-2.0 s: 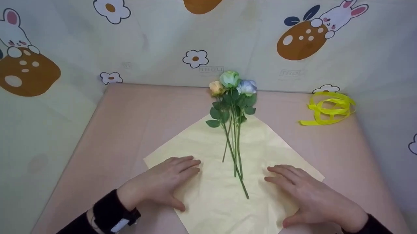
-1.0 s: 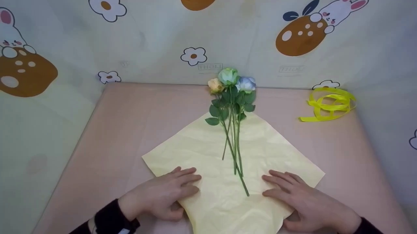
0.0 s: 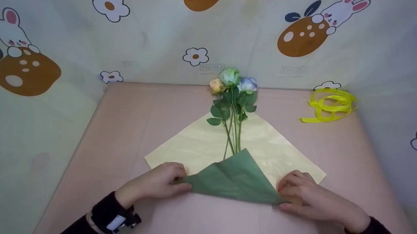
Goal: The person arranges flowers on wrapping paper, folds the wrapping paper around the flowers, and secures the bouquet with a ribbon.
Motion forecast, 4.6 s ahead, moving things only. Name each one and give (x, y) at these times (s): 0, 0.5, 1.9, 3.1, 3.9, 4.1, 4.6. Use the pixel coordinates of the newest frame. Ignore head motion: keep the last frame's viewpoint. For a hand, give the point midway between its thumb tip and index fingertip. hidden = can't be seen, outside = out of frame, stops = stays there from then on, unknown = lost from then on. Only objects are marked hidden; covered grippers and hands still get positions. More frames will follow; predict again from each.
left hand: (182, 190) (191, 185) (225, 205) (214, 207) (167, 200) (165, 200) (192, 187)
right hand: (277, 207) (275, 198) (262, 181) (255, 213) (291, 216) (291, 218) (258, 199)

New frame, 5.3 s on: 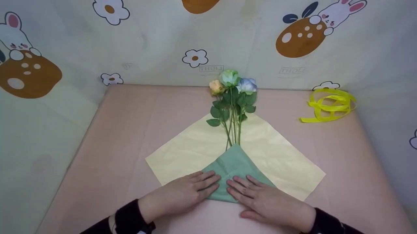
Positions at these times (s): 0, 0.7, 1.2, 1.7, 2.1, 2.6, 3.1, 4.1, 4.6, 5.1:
green and cream wrapping paper: (235, 165) (235, 166) (235, 165) (234, 165) (234, 165) (235, 165) (238, 164) (252, 163) (256, 166) (258, 167)
left hand: (209, 193) (222, 208) (211, 208) (178, 202) (173, 198) (182, 193) (187, 179) (227, 154) (254, 156) (257, 162)
right hand: (231, 204) (238, 194) (252, 186) (275, 190) (272, 190) (231, 203) (229, 203) (228, 204) (232, 211) (233, 211)

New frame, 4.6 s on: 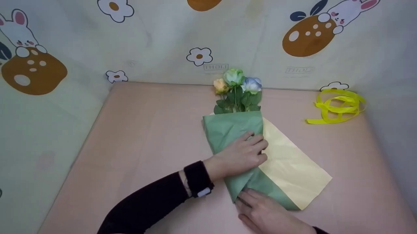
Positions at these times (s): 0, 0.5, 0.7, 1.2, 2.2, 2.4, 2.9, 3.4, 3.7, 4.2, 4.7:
green and cream wrapping paper: (259, 168) (261, 169) (261, 170) (260, 163) stops
left hand: (257, 157) (260, 164) (263, 164) (247, 160) (238, 160) (240, 160) (235, 148) (221, 133) (222, 136) (229, 157) (228, 155)
right hand: (233, 212) (234, 212) (236, 212) (236, 212) (243, 206) (243, 199) (243, 200) (238, 197) (236, 196) (231, 204) (230, 211)

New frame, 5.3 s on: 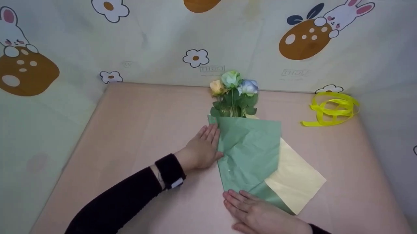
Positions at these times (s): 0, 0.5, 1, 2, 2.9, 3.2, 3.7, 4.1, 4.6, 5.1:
left hand: (219, 143) (223, 161) (222, 161) (230, 156) (227, 162) (216, 144) (225, 167) (235, 168) unknown
right hand: (226, 215) (236, 171) (241, 156) (243, 161) (233, 173) (232, 174) (235, 173) (247, 178) (304, 164) (310, 176)

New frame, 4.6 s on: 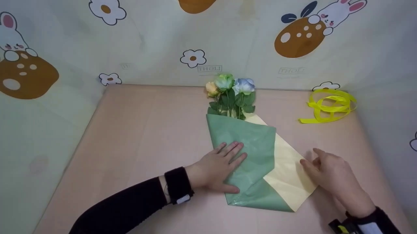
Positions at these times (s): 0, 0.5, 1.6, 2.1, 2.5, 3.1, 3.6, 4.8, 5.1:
right hand: (303, 160) (308, 172) (284, 204) (282, 209) (284, 208) (288, 208) (284, 206) (282, 207) (287, 203)

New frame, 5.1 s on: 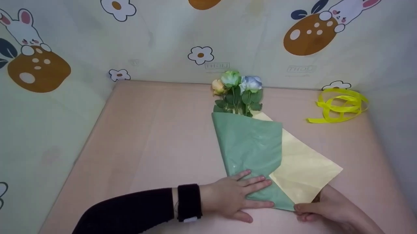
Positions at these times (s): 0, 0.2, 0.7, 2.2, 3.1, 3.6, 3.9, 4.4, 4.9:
green and cream wrapping paper: (265, 160) (265, 159) (250, 154) (254, 162) (239, 156) (233, 155) stops
left hand: (260, 214) (260, 199) (251, 182) (252, 165) unknown
right hand: (292, 203) (289, 192) (274, 160) (272, 160) (242, 142) (239, 142) (232, 153) (231, 158) (235, 140)

